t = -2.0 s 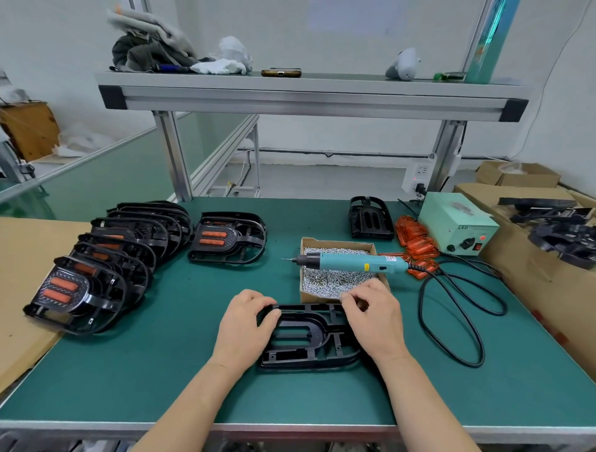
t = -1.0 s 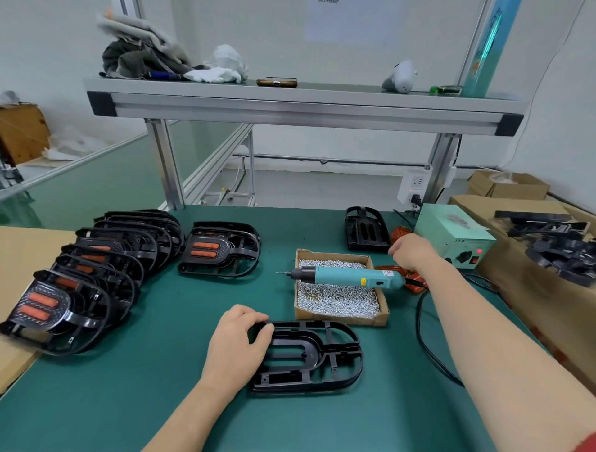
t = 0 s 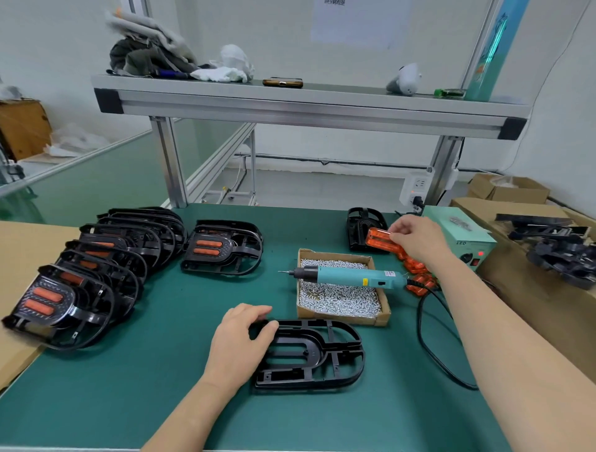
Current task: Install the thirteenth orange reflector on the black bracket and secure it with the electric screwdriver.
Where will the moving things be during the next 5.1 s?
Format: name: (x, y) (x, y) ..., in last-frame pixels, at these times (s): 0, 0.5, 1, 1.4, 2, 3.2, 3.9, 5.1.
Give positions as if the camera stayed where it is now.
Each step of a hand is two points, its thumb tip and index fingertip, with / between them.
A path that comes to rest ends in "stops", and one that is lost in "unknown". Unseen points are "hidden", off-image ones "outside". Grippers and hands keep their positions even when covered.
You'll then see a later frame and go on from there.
orange reflector: (384, 241) (323, 282) (290, 318) (286, 320) (287, 322) (284, 359) (283, 357) (299, 352)
teal electric screwdriver: (349, 277) (349, 277) (349, 277) (349, 277) (349, 277) (349, 277) (349, 277) (394, 287)
left hand: (273, 321)/(272, 307) (284, 322)/(275, 289) (287, 325)/(277, 290) (288, 326)/(279, 296) (290, 325)/(279, 297) (291, 349)/(287, 342) (288, 352)/(286, 318) (322, 291)/(328, 283)
right hand: (390, 236)/(389, 233) (333, 275)/(328, 271) (303, 304)/(298, 302) (305, 293)/(297, 301) (318, 320)/(313, 308) (303, 347)/(300, 346) (338, 266)/(335, 276) (392, 254)/(385, 262)

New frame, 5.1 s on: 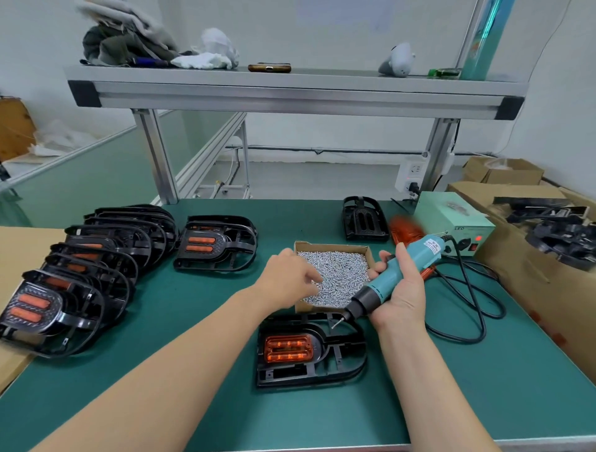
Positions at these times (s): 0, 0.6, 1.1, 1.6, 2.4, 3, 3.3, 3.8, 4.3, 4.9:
teal electric screwdriver: (393, 277) (391, 276) (391, 280) (383, 283) (375, 286) (376, 288) (377, 288) (377, 290) (410, 262) (370, 253)
small silver screw: hidden hidden hidden (314, 310) (308, 329) (306, 331) (309, 324) (312, 321) (325, 323) hidden
left hand: (319, 283)/(326, 276) (322, 285)/(326, 293) (325, 281)/(328, 284) (309, 311)/(321, 306) (305, 332)/(309, 327) (303, 337)/(305, 332) (298, 328)/(309, 330) (300, 325)/(309, 309) (312, 358)/(310, 343) (313, 361)/(300, 355)
right hand: (390, 243)/(383, 251) (375, 251)/(374, 255) (376, 254)/(375, 259) (370, 254)/(370, 259) (361, 258)/(365, 265) (365, 259)/(370, 266) (366, 258)/(371, 266) (366, 262)/(371, 270) (389, 240)/(397, 248) (341, 245)/(346, 251)

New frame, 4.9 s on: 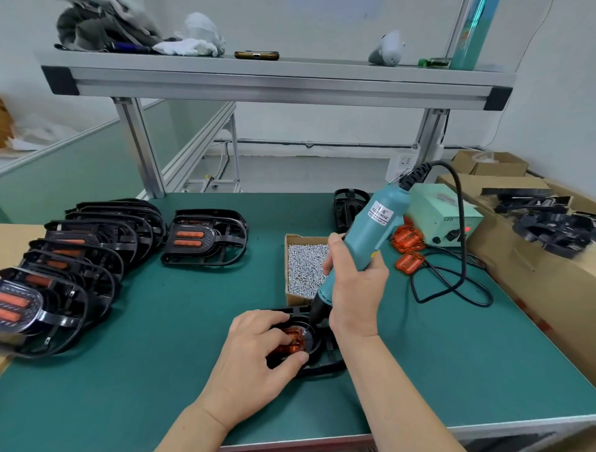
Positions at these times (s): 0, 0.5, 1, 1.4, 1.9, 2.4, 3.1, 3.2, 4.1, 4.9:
teal electric screwdriver: (361, 244) (345, 241) (331, 240) (329, 240) (332, 241) (359, 231) (375, 250) (372, 252) (366, 254) (360, 246)
left hand: (305, 353)/(292, 347) (304, 355)/(292, 348) (304, 354)/(292, 348) (303, 353)/(292, 349) (304, 352)/(292, 348) (304, 351)/(292, 346) (298, 288)/(296, 293) (296, 266)/(301, 266) (314, 270)/(313, 272) (292, 295)/(294, 288)
right hand: (332, 236)/(337, 243) (312, 238)/(319, 249) (300, 241)/(306, 250) (298, 243)/(304, 252) (298, 244)/(304, 252) (325, 224)/(330, 229) (388, 226)/(368, 230) (386, 228)/(366, 231) (380, 229)/(360, 234) (361, 218)/(352, 225)

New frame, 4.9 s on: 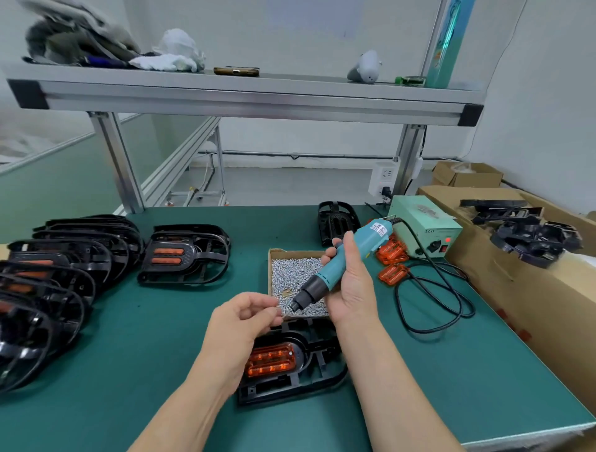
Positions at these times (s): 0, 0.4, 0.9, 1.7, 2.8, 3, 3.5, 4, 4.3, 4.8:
teal electric screwdriver: (343, 261) (337, 256) (327, 266) (326, 267) (294, 262) (292, 262) (277, 259) (274, 260) (281, 262) (339, 262)
small silver screw: (281, 310) (264, 313) (249, 323) (248, 329) hidden hidden hidden hidden hidden hidden
left hand: (275, 314)/(276, 306) (260, 323)/(258, 314) (247, 328)/(244, 322) (241, 337)/(246, 303) (275, 401)/(228, 301) stops
right hand: (343, 232)/(334, 240) (325, 231)/(330, 235) (314, 240)/(321, 246) (312, 246)/(318, 253) (270, 253)/(277, 260) (268, 254)/(275, 261) (249, 258)/(256, 259) (247, 264)/(257, 275) (255, 262)/(261, 267) (346, 245)/(338, 251)

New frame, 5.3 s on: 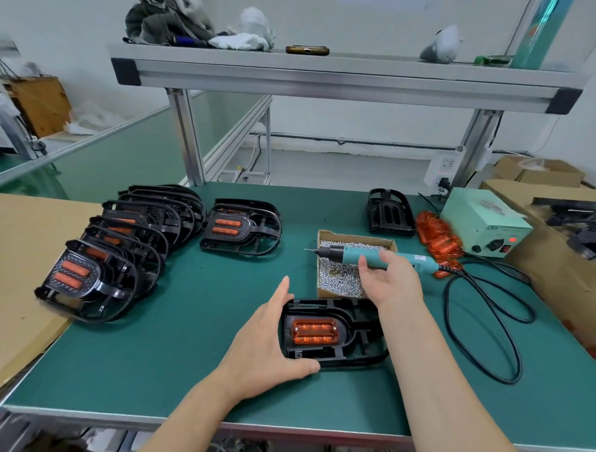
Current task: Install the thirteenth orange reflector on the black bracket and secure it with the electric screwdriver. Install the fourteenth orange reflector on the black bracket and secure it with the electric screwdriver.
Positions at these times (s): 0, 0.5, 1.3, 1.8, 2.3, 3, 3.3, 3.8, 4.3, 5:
black plastic bracket: (335, 334) (322, 311) (262, 224) (240, 234) (228, 231) (229, 239) stops
orange reflector: (314, 331) (300, 311) (244, 218) (222, 232) (208, 231) (213, 235) stops
black plastic bracket: (389, 210) (389, 210) (389, 210) (389, 210) (389, 210) (389, 210) (389, 210) (385, 201) (388, 207) (387, 191)
left hand: (319, 366)/(286, 273) (294, 326)/(271, 271) (269, 295)/(266, 320) (272, 300)/(265, 324) (272, 299)/(268, 321) (280, 299)/(269, 314) (280, 300)/(270, 312) stops
right hand: (376, 251)/(378, 251) (392, 298)/(368, 264) (302, 242)/(301, 250) (267, 257)/(264, 255) (253, 262)/(249, 254) (315, 215)/(310, 199) (389, 217)/(381, 209) (400, 230)/(393, 218) (398, 228)/(389, 221) (388, 212)/(388, 200)

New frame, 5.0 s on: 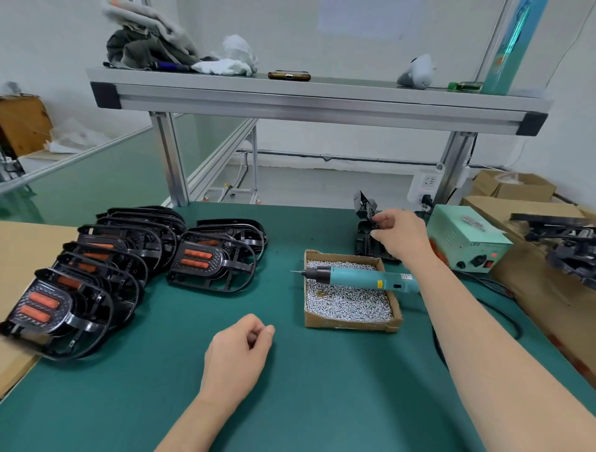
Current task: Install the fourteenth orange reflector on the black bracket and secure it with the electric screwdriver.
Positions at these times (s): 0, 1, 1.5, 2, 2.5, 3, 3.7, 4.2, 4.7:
black plastic bracket: (370, 216) (271, 275) (257, 276) (312, 323) (307, 334) (298, 343) (304, 358) stops
left hand: (269, 326)/(259, 336) (259, 317)/(271, 301) (273, 333)/(250, 287) (294, 367)/(284, 296) (284, 342)/(275, 293) (268, 330)/(268, 309) (283, 341)/(279, 319) (295, 352)/(283, 317) (293, 347)/(286, 314)
right hand: (374, 230)/(373, 218) (274, 329)/(272, 316) (280, 334)/(268, 307) (359, 282)/(355, 257) (340, 297)/(335, 291) (340, 308)/(334, 317) (335, 316)/(345, 335) (336, 310)/(349, 332) (406, 261)/(402, 262)

